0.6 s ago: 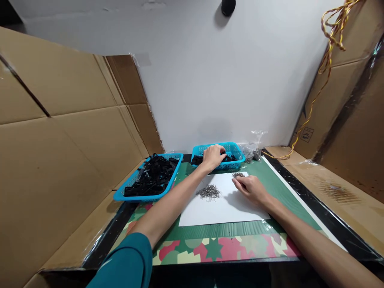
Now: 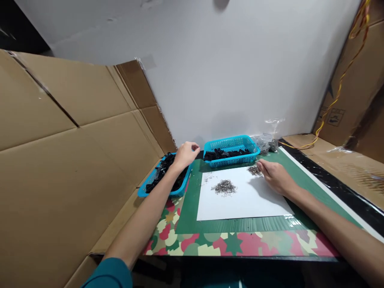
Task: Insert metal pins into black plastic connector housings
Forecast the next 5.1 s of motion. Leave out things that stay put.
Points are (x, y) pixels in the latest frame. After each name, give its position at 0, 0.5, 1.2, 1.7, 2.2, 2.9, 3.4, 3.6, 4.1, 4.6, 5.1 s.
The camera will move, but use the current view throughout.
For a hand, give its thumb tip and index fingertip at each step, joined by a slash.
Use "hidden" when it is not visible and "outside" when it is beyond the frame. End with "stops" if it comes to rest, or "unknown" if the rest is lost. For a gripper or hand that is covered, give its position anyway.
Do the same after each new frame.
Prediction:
black plastic connector housing: hidden hidden hidden hidden hidden (193, 163) (251, 210) (249, 214) (249, 203) (239, 191) (246, 199)
left hand: (199, 150)/(201, 151) (182, 173)/(178, 174) (182, 168)/(181, 173) (184, 166)/(180, 172) (170, 157)/(169, 165) (193, 152)/(191, 158) (246, 199)/(247, 192) (251, 219)/(253, 204) (246, 209)/(245, 203) (239, 183)/(242, 190) (244, 187)/(246, 195)
right hand: (257, 164)/(261, 172) (260, 167)/(265, 172) (264, 172)/(265, 175) (262, 168)/(268, 171) (258, 166)/(267, 170) (258, 160)/(262, 165) (252, 166)/(257, 169) (252, 167)/(258, 170) (250, 172)/(257, 175) (246, 181)/(252, 184) (243, 187)/(247, 188)

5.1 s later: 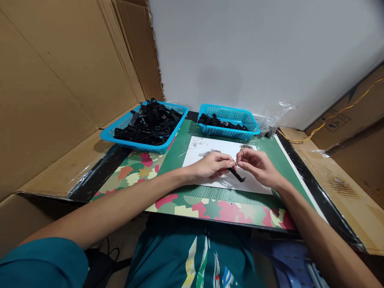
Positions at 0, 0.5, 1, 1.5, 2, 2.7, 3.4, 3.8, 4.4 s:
black plastic connector housing: (236, 174) (224, 162) (228, 161) (229, 165) stops
thin metal pick tool: hidden hidden hidden (240, 154) (237, 157) (236, 158) (252, 143) (246, 146) (247, 147)
left hand: (239, 162)/(235, 170) (231, 162)/(231, 168) (234, 166)/(235, 158) (235, 170)/(234, 163) (235, 172)/(235, 164) (235, 170)/(233, 163) stops
right hand: (238, 162)/(239, 164) (234, 159)/(233, 163) (240, 158)/(243, 162) (239, 161)/(242, 165) (239, 163)/(241, 166) (238, 160)/(240, 166) (244, 148)/(246, 155) (237, 153)/(243, 156) (237, 154)/(243, 158)

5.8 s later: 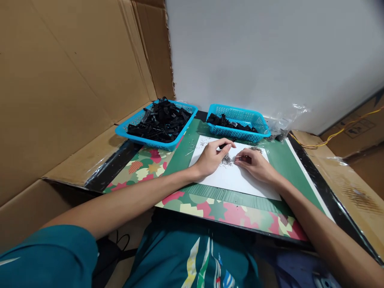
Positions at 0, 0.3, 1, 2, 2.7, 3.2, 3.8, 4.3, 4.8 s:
black plastic connector housing: (223, 146) (227, 147) (229, 144) (231, 153) (230, 152) (232, 152) (233, 149) (235, 142) (238, 148)
left hand: (233, 144)/(236, 148) (235, 146)/(238, 150) (235, 147)/(237, 150) (236, 159)/(237, 160) (232, 158)/(236, 158) (237, 159)/(238, 159) (237, 159)/(237, 160) (236, 153)/(234, 134) (238, 159)/(241, 144)
right hand: (235, 161)/(235, 162) (235, 161)/(233, 158) (233, 159)/(233, 161) (238, 157)/(239, 160) (243, 152)/(243, 154) (241, 154)/(241, 156) (240, 158)/(240, 161) (246, 156)/(244, 158) (244, 160)/(239, 162)

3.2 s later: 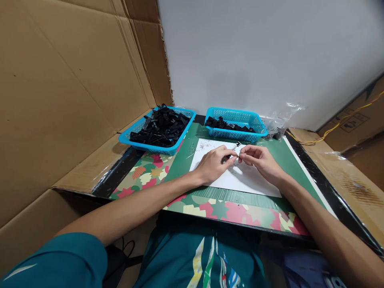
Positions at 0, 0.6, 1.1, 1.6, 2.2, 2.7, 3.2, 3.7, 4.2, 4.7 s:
black plastic connector housing: (231, 153) (232, 149) (233, 143) (237, 148) (238, 150) (237, 150) (239, 152) (240, 155) (239, 161) (239, 164)
thin metal pick tool: hidden hidden hidden hidden hidden hidden hidden hidden (242, 161) (253, 149)
left hand: (236, 159)/(238, 159) (236, 159)/(236, 160) (235, 154)/(232, 136) (237, 159)/(240, 145) (238, 161)/(240, 144) (237, 161)/(239, 144) (238, 162)/(243, 148) (241, 156)/(243, 159) (236, 163)/(236, 159) (235, 168)/(235, 163)
right hand: (239, 154)/(240, 156) (238, 158)/(239, 161) (244, 156)/(242, 158) (243, 160)/(239, 162) (242, 161)/(240, 164) (242, 161)/(237, 164) (242, 159)/(237, 162) (243, 157)/(239, 161) (241, 159)/(239, 163) (250, 146)/(249, 157)

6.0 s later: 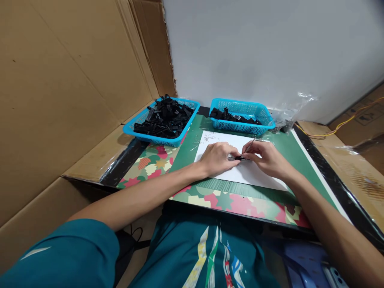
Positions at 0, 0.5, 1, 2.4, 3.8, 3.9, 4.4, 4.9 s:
black plastic connector housing: (239, 158) (239, 157) (229, 114) hidden hidden hidden hidden hidden
black plastic connector housing: hidden hidden hidden hidden (233, 127) (240, 139) (237, 139) (240, 143)
thin metal pick tool: (249, 146) (250, 146) (278, 130) (258, 140) (248, 148) (247, 152) hidden hidden
left hand: (238, 160)/(240, 158) (238, 160)/(239, 158) (235, 121)/(230, 119) (165, 111)/(164, 104) (225, 138)/(227, 133) (232, 148)/(235, 144) (241, 150)/(241, 151) (250, 152)/(243, 154)
right hand: (242, 154)/(242, 156) (242, 153)/(242, 156) (270, 129)/(269, 133) (254, 141)/(247, 144) (248, 151)/(247, 155) (249, 152)/(246, 155) (250, 148)/(249, 151) (244, 149)/(245, 152)

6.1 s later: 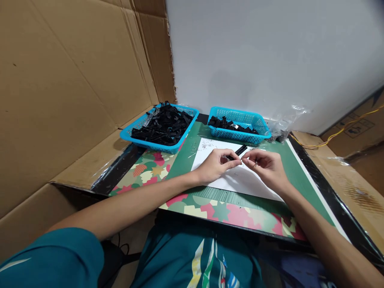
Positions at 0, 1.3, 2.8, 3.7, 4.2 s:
black plastic connector housing: (238, 152) (242, 151) (234, 158) (241, 168) (238, 165)
thin metal pick tool: hidden hidden (246, 160) (252, 159) (247, 152)
left hand: (245, 162)/(241, 164) (246, 165)/(243, 148) (239, 163)/(237, 158) (236, 171)/(235, 167) (236, 169)/(234, 167)
right hand: (243, 160)/(242, 162) (246, 163)/(244, 162) (246, 159)/(243, 160) (250, 159)/(249, 163) (240, 160)/(239, 163)

